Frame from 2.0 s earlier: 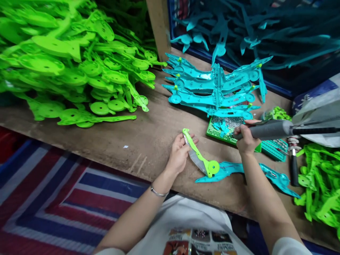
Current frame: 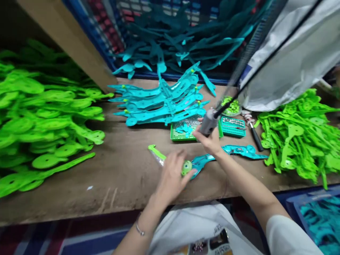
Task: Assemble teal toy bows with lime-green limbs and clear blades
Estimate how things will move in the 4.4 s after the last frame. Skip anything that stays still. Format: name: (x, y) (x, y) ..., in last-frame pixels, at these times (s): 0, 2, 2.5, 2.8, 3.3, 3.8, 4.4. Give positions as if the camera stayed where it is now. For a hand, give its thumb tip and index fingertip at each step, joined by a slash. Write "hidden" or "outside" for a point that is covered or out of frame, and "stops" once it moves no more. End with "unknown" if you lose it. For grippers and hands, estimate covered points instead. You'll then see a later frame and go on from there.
teal bow body: (223, 152) (189, 163) (192, 163) (188, 163) stops
lime-green limb with clear blade: (162, 157) (130, 163) stops
lime-green limb piece: hidden hidden (244, 157) (242, 153) (257, 132) (256, 139) (256, 139)
left hand: (188, 166)/(184, 152) (161, 180)/(162, 162) (218, 177)/(223, 158) (216, 169)/(221, 155) (215, 167)/(221, 157) (221, 175)/(230, 164) (221, 180)/(232, 172)
right hand: (192, 133)/(197, 121) (279, 143)/(275, 139) (249, 158)/(242, 156) (247, 153)/(241, 150) (259, 141)/(256, 131) (288, 145)/(279, 143) (293, 147)/(290, 143)

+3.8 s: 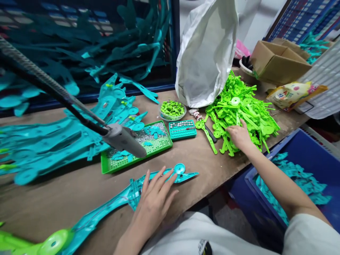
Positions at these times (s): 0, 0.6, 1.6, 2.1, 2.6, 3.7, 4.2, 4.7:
teal bow body: (134, 193) (134, 193) (134, 193) (134, 193) (134, 193) (130, 195) (125, 204) (122, 208)
lime-green limb piece: hidden hidden hidden hidden hidden (197, 163) (195, 176) (182, 170)
left hand: (173, 190)/(178, 175) (173, 197)/(180, 184) (167, 216)/(177, 204) (165, 211)/(174, 199) (168, 207)/(178, 196) (168, 191)/(164, 172) (159, 201)/(159, 184) (154, 204)/(154, 187)

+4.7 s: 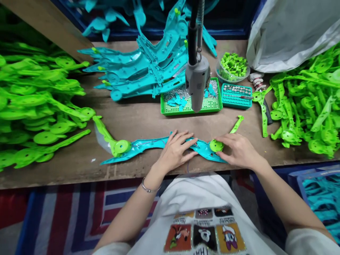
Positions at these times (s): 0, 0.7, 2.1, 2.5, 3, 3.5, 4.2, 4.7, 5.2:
lime-green limb piece: (227, 136) (225, 139) (227, 141) (227, 140) (227, 141) (221, 147) stops
left hand: (195, 152)/(198, 139) (196, 154)/(198, 142) (222, 161)/(220, 148) (227, 148)/(216, 129) (232, 149)/(211, 123) (219, 153)/(217, 148) (223, 146)/(221, 149) (223, 150)/(219, 142) (216, 153)/(217, 149)
right hand: (220, 152)/(216, 140) (217, 153)/(211, 144) (225, 147)/(232, 141) (228, 140)/(226, 132) (226, 132)/(224, 131) (222, 140)/(223, 134) (222, 143)/(224, 131) (222, 142)/(224, 130) (223, 144)/(218, 136)

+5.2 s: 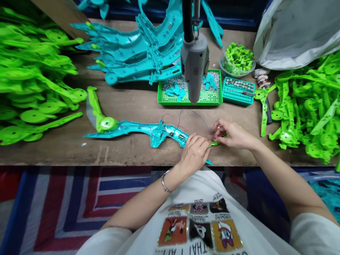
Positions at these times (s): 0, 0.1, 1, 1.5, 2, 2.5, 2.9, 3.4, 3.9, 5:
lime-green limb piece: (215, 143) (215, 143) (216, 141) (217, 143) (219, 142) (221, 140) stops
left hand: (210, 148)/(212, 144) (210, 148)/(212, 144) (208, 149)/(217, 144) (214, 151)/(218, 144) (214, 147)/(215, 144) (213, 151)/(217, 145) (214, 152)/(218, 150) (217, 150)/(219, 149) (217, 150)/(219, 149) (212, 147)/(218, 132)
right hand: (218, 140)/(214, 131) (219, 140)/(214, 132) (221, 138)/(216, 131) (222, 140)/(220, 137) (223, 143)/(222, 140) (230, 139)/(230, 137) (232, 139)/(231, 136) (234, 137)/(231, 137) (234, 137)/(233, 136) (230, 146)/(226, 140)

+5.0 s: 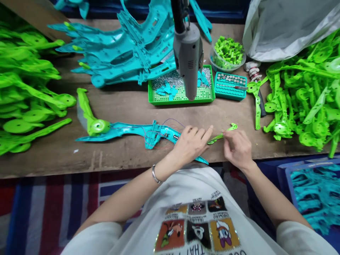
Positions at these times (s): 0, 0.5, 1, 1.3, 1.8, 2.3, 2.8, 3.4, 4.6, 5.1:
lime-green limb piece: (218, 137) (218, 139) (213, 141) (212, 140) (213, 141) (214, 140) (214, 139) (216, 138) stops
left hand: (208, 144)/(212, 128) (202, 147)/(202, 148) (198, 146)/(196, 147) (198, 141)/(196, 145) (199, 142)/(197, 145) (198, 151)/(197, 149) (188, 141)/(189, 143) (185, 142)/(184, 144) (176, 139)/(176, 140) (179, 137)/(181, 139)
right hand: (226, 141)/(221, 136) (214, 143)/(210, 144) (210, 144)/(209, 146) (210, 143)/(210, 145) (208, 143)/(210, 145) (211, 143)/(202, 146) (210, 143)/(202, 145) (196, 147)/(190, 145) (196, 146)/(185, 143) (197, 146)/(185, 142)

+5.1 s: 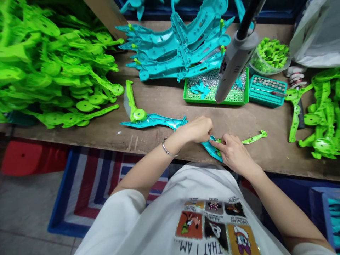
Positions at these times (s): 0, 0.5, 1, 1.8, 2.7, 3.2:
lime-green limb piece: (296, 110) (296, 110) (296, 110) (293, 112) (292, 122) (292, 122)
right hand: (222, 147)/(210, 140) (221, 146)/(211, 140) (221, 147)/(210, 140) (295, 108)/(296, 105) (329, 53)/(327, 44) (325, 90)/(316, 79)

